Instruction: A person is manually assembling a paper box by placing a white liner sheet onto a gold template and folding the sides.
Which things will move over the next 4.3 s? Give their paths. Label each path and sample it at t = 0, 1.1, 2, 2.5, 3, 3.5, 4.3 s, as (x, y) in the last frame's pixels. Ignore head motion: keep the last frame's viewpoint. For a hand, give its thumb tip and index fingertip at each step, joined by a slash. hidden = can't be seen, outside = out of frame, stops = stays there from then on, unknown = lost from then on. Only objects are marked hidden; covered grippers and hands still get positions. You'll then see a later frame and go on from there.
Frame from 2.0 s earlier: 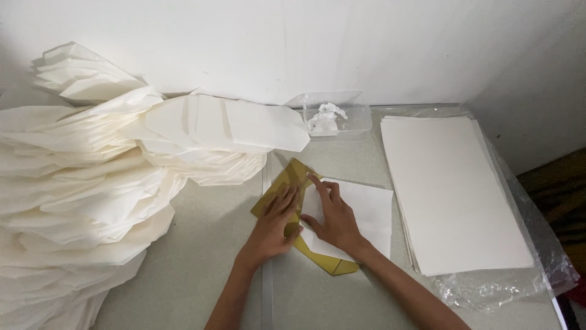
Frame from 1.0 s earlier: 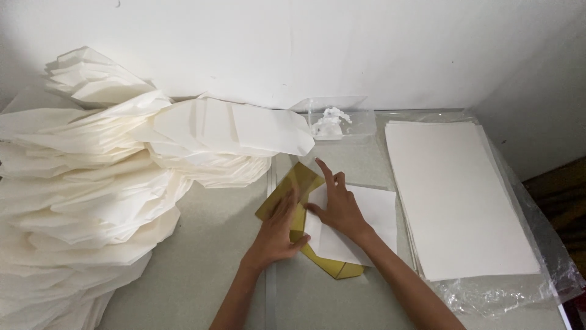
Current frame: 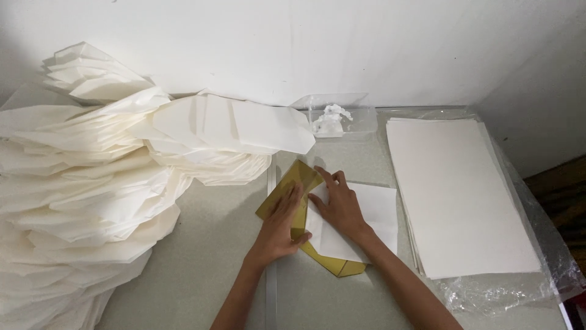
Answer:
white folded paper liner: (355, 221) (357, 221) (358, 220) (354, 220) (359, 222) (355, 218) (338, 198)
bunch of finished cream paper liners: (246, 126) (246, 126) (246, 126) (244, 125) (207, 125) (210, 121) (210, 121)
left hand: (312, 235)/(302, 186) (318, 221)/(306, 190) (329, 237)/(320, 197) (328, 235)/(318, 196) (325, 234)/(312, 197) (323, 235)/(314, 197) (306, 213)/(289, 187)
right hand: (310, 194)/(316, 166) (316, 190)/(320, 166) (317, 190)/(317, 174) (290, 161)/(282, 126) (231, 143)/(198, 108) (229, 156)/(224, 107) (335, 233)/(328, 209)

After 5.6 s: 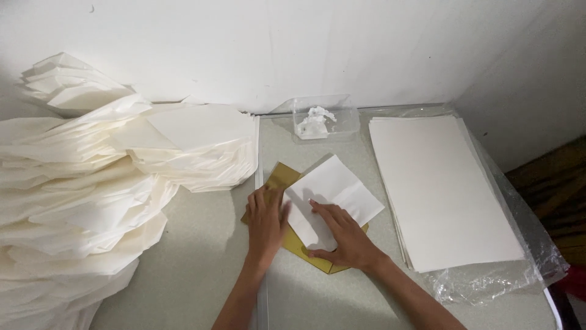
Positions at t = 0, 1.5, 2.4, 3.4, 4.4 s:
white folded paper liner: (331, 202) (309, 190) (316, 190) (305, 188) (302, 189)
left hand: (290, 201)/(285, 192) (310, 245)/(306, 233) (303, 233)/(305, 223) (304, 235)/(306, 215) (316, 242)/(293, 211)
right hand: (310, 255)/(310, 202) (314, 245)/(303, 232) (316, 234)/(315, 205) (318, 239)/(308, 215) (317, 234)/(311, 206)

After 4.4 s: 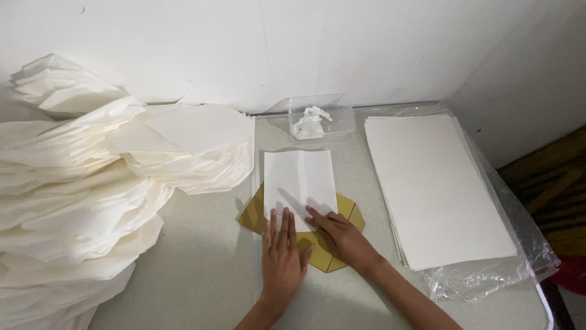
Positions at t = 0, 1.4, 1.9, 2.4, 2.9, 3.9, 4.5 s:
left hand: (314, 243)/(290, 213) (299, 228)/(296, 220) (300, 228)/(296, 220) (298, 227)/(297, 219) (296, 232)/(299, 218) (298, 245)/(296, 218) (312, 244)/(303, 213)
right hand: (314, 235)/(309, 208) (314, 231)/(317, 195) (313, 232)/(314, 199) (311, 228)/(311, 203) (322, 232)/(314, 201) (324, 225)/(315, 206) (308, 245)/(325, 213)

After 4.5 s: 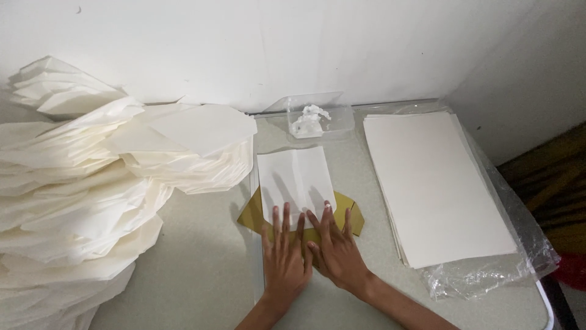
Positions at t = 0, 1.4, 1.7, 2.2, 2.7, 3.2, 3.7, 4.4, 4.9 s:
white folded paper liner: (296, 188) (302, 186) (301, 186) (298, 187) (298, 185) (293, 192) (298, 191) (304, 192) (323, 206)
left hand: (311, 243)/(302, 212) (299, 237)/(295, 209) (284, 235)/(280, 208) (284, 228)/(270, 203) (307, 239)/(308, 214) (309, 243)/(311, 228) (286, 245)/(311, 235) (301, 239)/(307, 232) (282, 223)/(279, 209)
right hand: (307, 244)/(325, 212) (318, 237)/(317, 212) (329, 233)/(327, 207) (333, 223)/(348, 193) (315, 233)/(327, 202) (317, 244)/(314, 217) (322, 238)/(315, 217) (318, 243)/(312, 216) (313, 251)/(302, 233)

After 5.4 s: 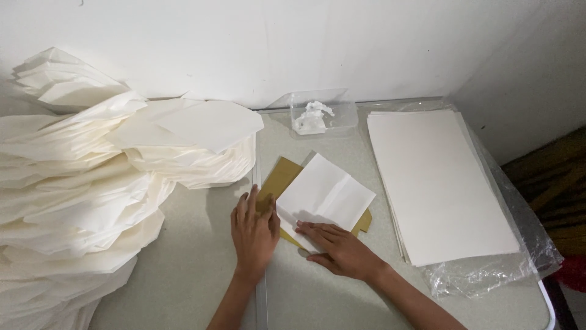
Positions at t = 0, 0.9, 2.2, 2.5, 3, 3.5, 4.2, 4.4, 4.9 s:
white folded paper liner: (323, 202) (322, 191) (304, 193) (299, 194) (299, 196) (299, 198) (298, 200) (298, 199) (306, 196)
left hand: (274, 212)/(272, 196) (308, 241)/(306, 222) (311, 234)/(310, 235) (307, 233)/(307, 236) (313, 238)/(310, 236) (313, 239)/(310, 242) (313, 235)/(310, 240) (311, 237)/(309, 241) (311, 236)/(305, 238)
right hand: (307, 260)/(299, 227) (311, 245)/(310, 228) (317, 239)/(319, 223) (319, 237)/(320, 222) (315, 245)/(318, 225) (320, 244)/(322, 223) (321, 246)/(322, 228) (323, 249)/(323, 229) (327, 243)/(334, 215)

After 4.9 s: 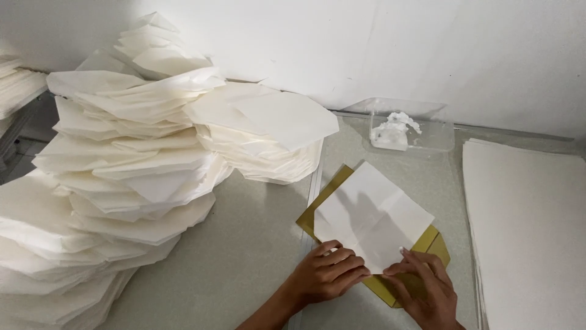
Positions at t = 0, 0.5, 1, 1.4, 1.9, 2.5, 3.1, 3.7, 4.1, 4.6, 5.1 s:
white folded paper liner: (371, 218) (376, 216) (360, 218) (363, 218) (364, 221) (369, 219) (368, 220) (372, 214) (381, 208) (375, 219) (382, 228)
left hand: (371, 269)/(362, 269) (360, 262)/(361, 265) (365, 270)/(368, 273) (366, 262)/(363, 263) (370, 271)/(367, 274) (362, 255)/(364, 259) (371, 266)/(370, 269) (368, 261)/(365, 260) (369, 259)/(366, 251) (368, 263)/(369, 267) (355, 257)/(364, 258)
right hand: (383, 280)/(402, 250) (387, 279)/(400, 255) (377, 281)/(382, 270) (386, 276)/(391, 264) (372, 285)/(381, 267) (400, 268)/(401, 252) (372, 281)/(385, 258) (392, 277)/(403, 243) (420, 258)/(427, 238) (367, 280)/(377, 263) (394, 283)/(392, 280)

